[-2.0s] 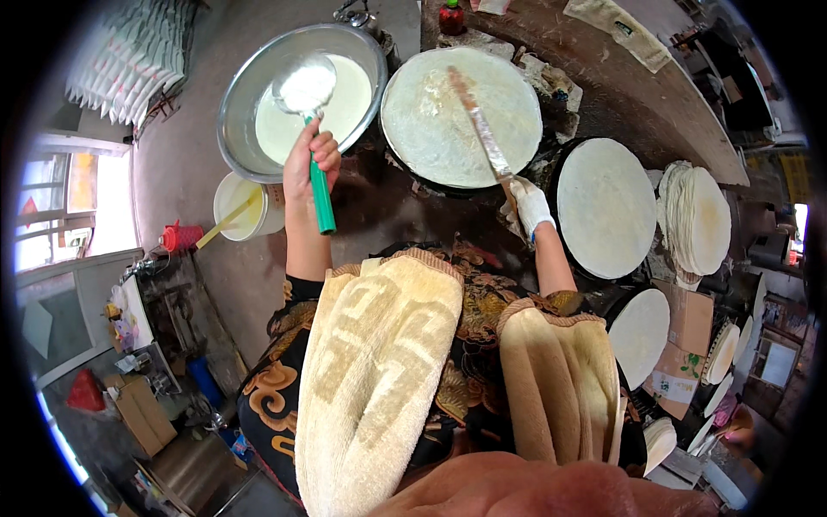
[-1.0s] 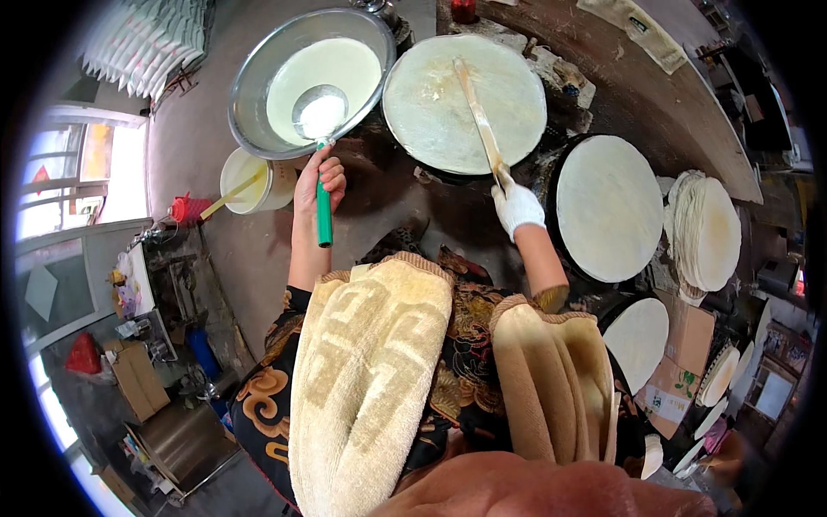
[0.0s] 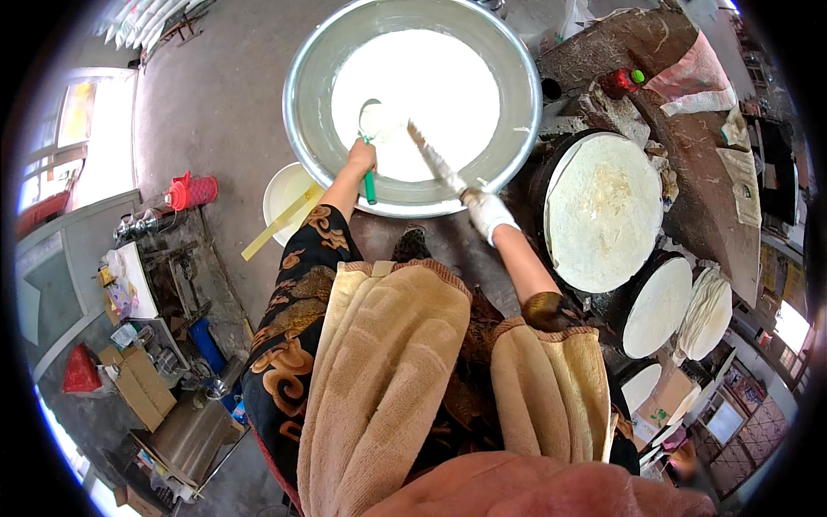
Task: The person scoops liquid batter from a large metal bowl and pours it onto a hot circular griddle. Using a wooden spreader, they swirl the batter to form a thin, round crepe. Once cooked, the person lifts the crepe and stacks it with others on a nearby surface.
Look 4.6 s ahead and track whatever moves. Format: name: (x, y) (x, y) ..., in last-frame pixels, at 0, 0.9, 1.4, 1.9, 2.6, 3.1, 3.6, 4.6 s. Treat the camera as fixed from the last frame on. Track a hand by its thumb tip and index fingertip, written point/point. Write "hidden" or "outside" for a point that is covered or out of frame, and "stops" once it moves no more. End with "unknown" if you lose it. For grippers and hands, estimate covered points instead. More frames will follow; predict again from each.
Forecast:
metal ladle with green handle: (368, 142) hidden (399, 74) (520, 201) (618, 470) (559, 468) (539, 468) (572, 458)
long flat wooden spreader: (441, 165) (607, 31) (502, 139) (575, 225) (543, 461) (532, 468) (509, 465) (550, 467)
right hand: (463, 197)/(460, 196) (615, 169)/(586, 140) (537, 196)/(520, 196) (584, 311)/(563, 301) (501, 478)/(509, 472) (510, 464)/(515, 455) (506, 457)/(500, 451) (547, 461)/(543, 454)

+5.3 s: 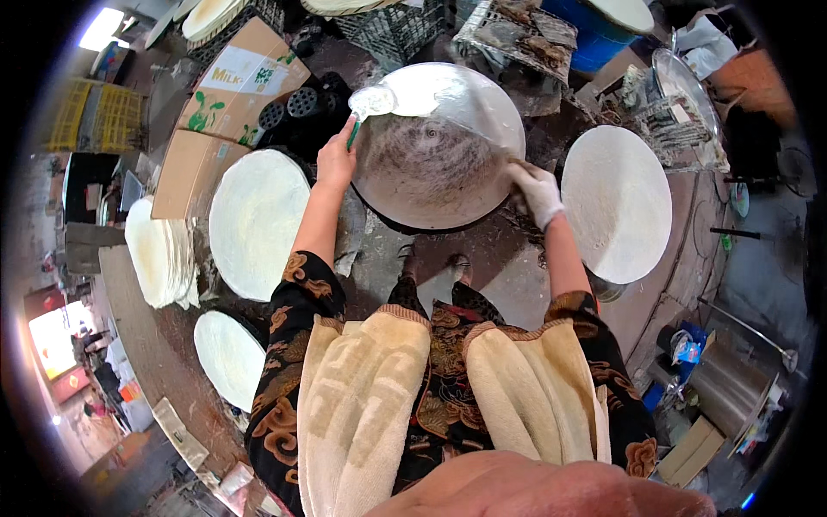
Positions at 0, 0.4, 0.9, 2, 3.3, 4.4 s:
metal ladle with green handle: (359, 118) (345, 157) (352, 195) (261, 236) (228, 276) (252, 297)
long flat wooden spreader: (481, 138) (470, 124) (441, 126) (442, 156) (368, 201) (461, 178)
left hand: (352, 148)/(352, 116) (345, 188)/(338, 157) (358, 224)/(341, 200) (284, 247)/(275, 234) (228, 286)/(233, 260) (258, 306)/(264, 283)
right hand: (498, 172)/(496, 168) (497, 146)/(493, 143) (473, 136)/(473, 135) (513, 129)/(507, 131) (402, 261)/(410, 248) (480, 231)/(489, 224)

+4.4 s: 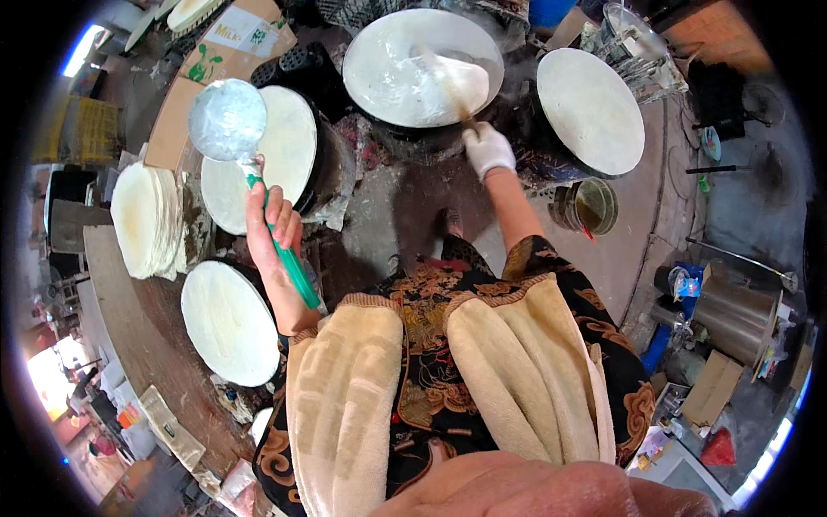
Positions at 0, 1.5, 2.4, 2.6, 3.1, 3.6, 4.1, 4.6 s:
metal ladle with green handle: (253, 174) (332, 139) (371, 96) (372, 84) (391, 79) (366, 67) (270, 186) (337, 383)
long flat wooden spreader: (448, 88) (496, 62) (466, 68) (459, 81) (437, 81) (422, 95) (358, 93) (328, 430)
left hand: (260, 182)/(268, 160) (327, 152)/(337, 137) (374, 94)/(369, 107) (378, 84)/(377, 89) (399, 78)/(399, 81) (372, 63)/(373, 70) (275, 178)/(277, 178) (339, 373)/(347, 372)
right hand: (472, 132)/(479, 130) (480, 111)/(487, 102) (478, 91)/(473, 85) (489, 114)/(481, 111) (448, 122)/(445, 117) (454, 142)/(455, 130) (416, 132)/(407, 132) (347, 374)/(346, 370)

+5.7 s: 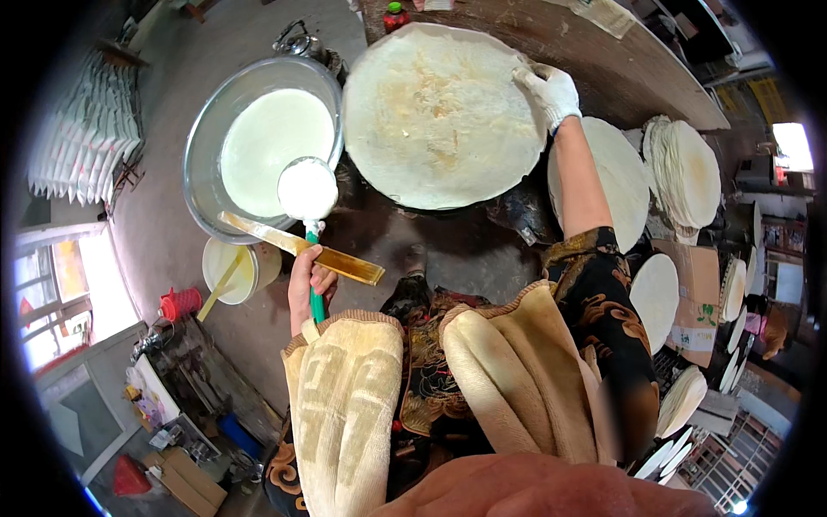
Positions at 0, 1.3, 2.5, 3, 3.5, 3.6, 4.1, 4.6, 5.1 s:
metal ladle with green handle: (311, 230) (512, 184) (480, 196) (495, 190) (516, 183) (518, 181) (531, 180) (479, 158) (481, 117)
long flat wooden spreader: (302, 248) (501, 198) (473, 206) (488, 200) (508, 194) (511, 194) (524, 192) (462, 153) (493, 168)
thin round crepe with browned center: (443, 116) (719, 188) (745, 240) (745, 240) hidden hidden hidden hidden hidden
thin round pale crepe: (610, 181) (610, 181) (610, 195) (648, 146) (719, 169) (704, 173) (690, 172) stops
left hand: (315, 246)/(313, 259) (503, 197)/(506, 204) (477, 196)/(469, 206) (490, 192)/(486, 204) (508, 186)/(508, 193) (512, 186)/(512, 192) (525, 185)/(523, 193) (488, 161)/(482, 170) (490, 115)/(480, 121)
right hand: (518, 75)/(527, 70) (683, 194)/(683, 190) (584, 246)/(587, 238) (692, 166)/(697, 167) (719, 212)/(714, 209) (707, 214)/(702, 211) (693, 210)/(688, 211) (543, 187)/(534, 179) (480, 211)/(479, 203)

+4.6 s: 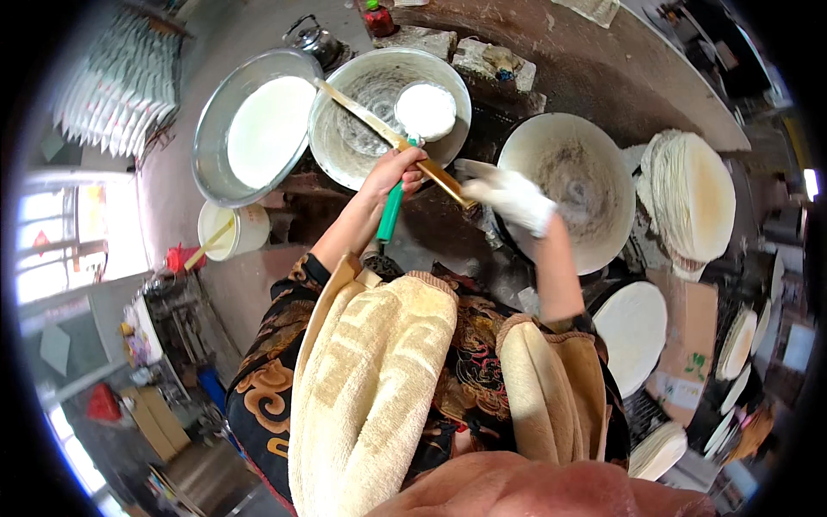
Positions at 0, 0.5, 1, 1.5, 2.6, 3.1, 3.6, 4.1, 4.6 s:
metal ladle with green handle: (412, 145) (436, 107) (412, 81) (375, 68) (344, 82) (322, 107) (306, 145) (316, 188) (231, 178)
long flat wooden spreader: (394, 140) (447, 159) (446, 134) (433, 133) (404, 130) (424, 124) (418, 109) (363, 115) (393, 118)
left hand: (422, 148)/(415, 157) (444, 105)/(436, 111) (390, 87)/(412, 74) (356, 82)/(372, 63) (326, 104)/(336, 80) (311, 134)/(313, 108) (304, 171)/(297, 147) (310, 211)/(308, 186) (241, 176)/(239, 175)
right hand: (481, 178)/(479, 171) (424, 201)/(431, 195) (411, 195)/(426, 191) (409, 177)/(426, 173) (406, 164)/(415, 160) (431, 144)/(437, 144) (433, 125)/(436, 127) (420, 120)/(424, 122) (442, 120)/(443, 121)

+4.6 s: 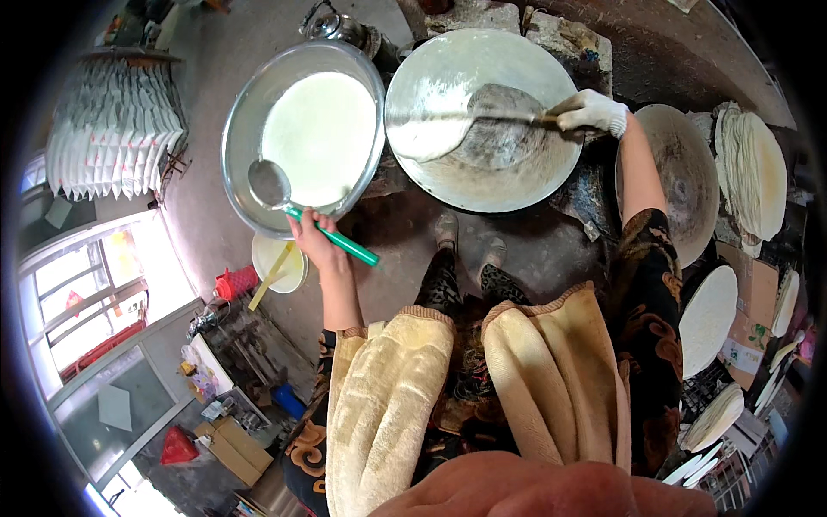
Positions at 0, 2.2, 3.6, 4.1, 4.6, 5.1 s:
metal ladle with green handle: (295, 212) (291, 250) (332, 217) (344, 205) (370, 187) (384, 199)
long flat wooden spreader: (491, 116) (519, 166) (518, 169) (563, 147) (579, 94) (577, 149)
left hand: (308, 208)/(304, 206) (293, 241)/(296, 246) (328, 219)/(335, 219) (346, 206)/(349, 213) (365, 193)/(373, 188) (380, 202)/(379, 219)
right hand: (556, 121)/(546, 117) (515, 237)/(518, 230) (551, 228)/(555, 225) (587, 215)/(592, 211) (596, 162)/(602, 152) (568, 184)/(566, 173)

